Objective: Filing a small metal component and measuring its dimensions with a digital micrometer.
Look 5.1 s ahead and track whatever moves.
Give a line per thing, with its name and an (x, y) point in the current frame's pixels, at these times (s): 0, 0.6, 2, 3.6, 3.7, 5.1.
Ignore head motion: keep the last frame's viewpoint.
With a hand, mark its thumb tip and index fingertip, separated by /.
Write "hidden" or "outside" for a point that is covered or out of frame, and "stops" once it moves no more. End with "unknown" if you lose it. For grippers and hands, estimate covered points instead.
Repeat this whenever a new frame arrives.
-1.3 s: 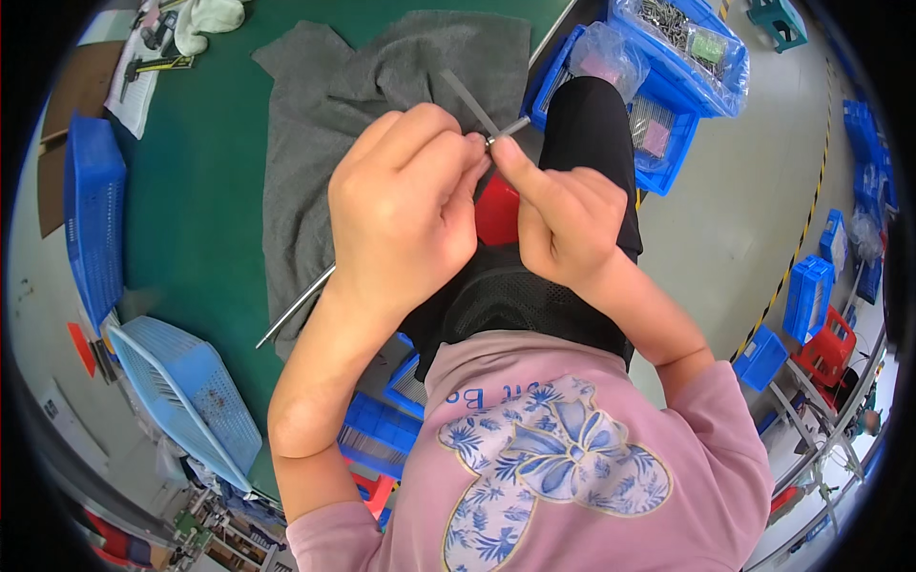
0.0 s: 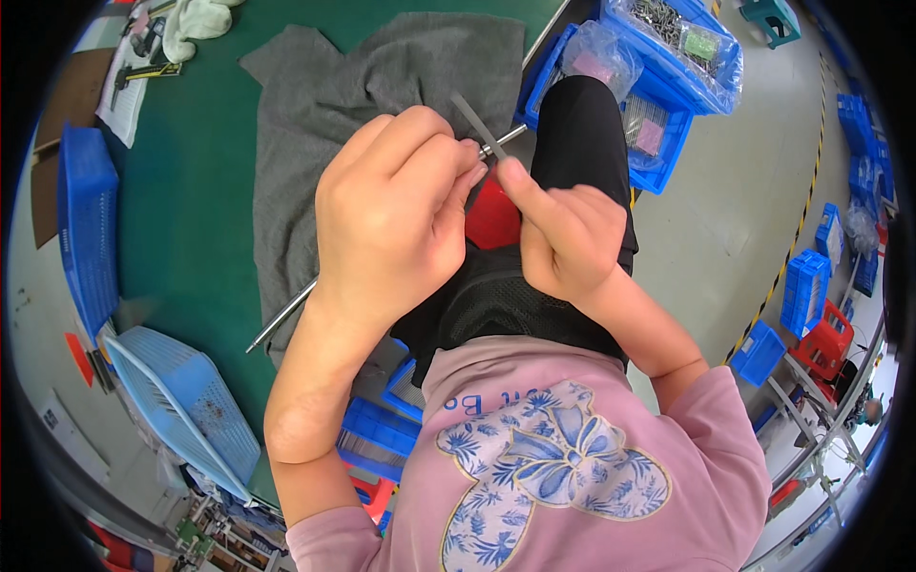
long thin metal rod with collar: (381, 230) (382, 233) (381, 229) (385, 228) (385, 226) (230, 103)
flat metal hand file: (495, 147) (486, 140) (475, 139) (494, 164) (503, 184) (569, 188)
left hand: (465, 172)/(462, 164) (458, 178)/(459, 169) (452, 170)/(449, 167) (456, 174)/(454, 172) (453, 169)/(451, 168) (265, 65)/(245, 55)
right hand: (530, 203)/(500, 160) (535, 194)/(491, 152) (517, 194)/(485, 153) (506, 192)/(488, 161) (512, 199)/(493, 172) (574, 228)/(568, 195)

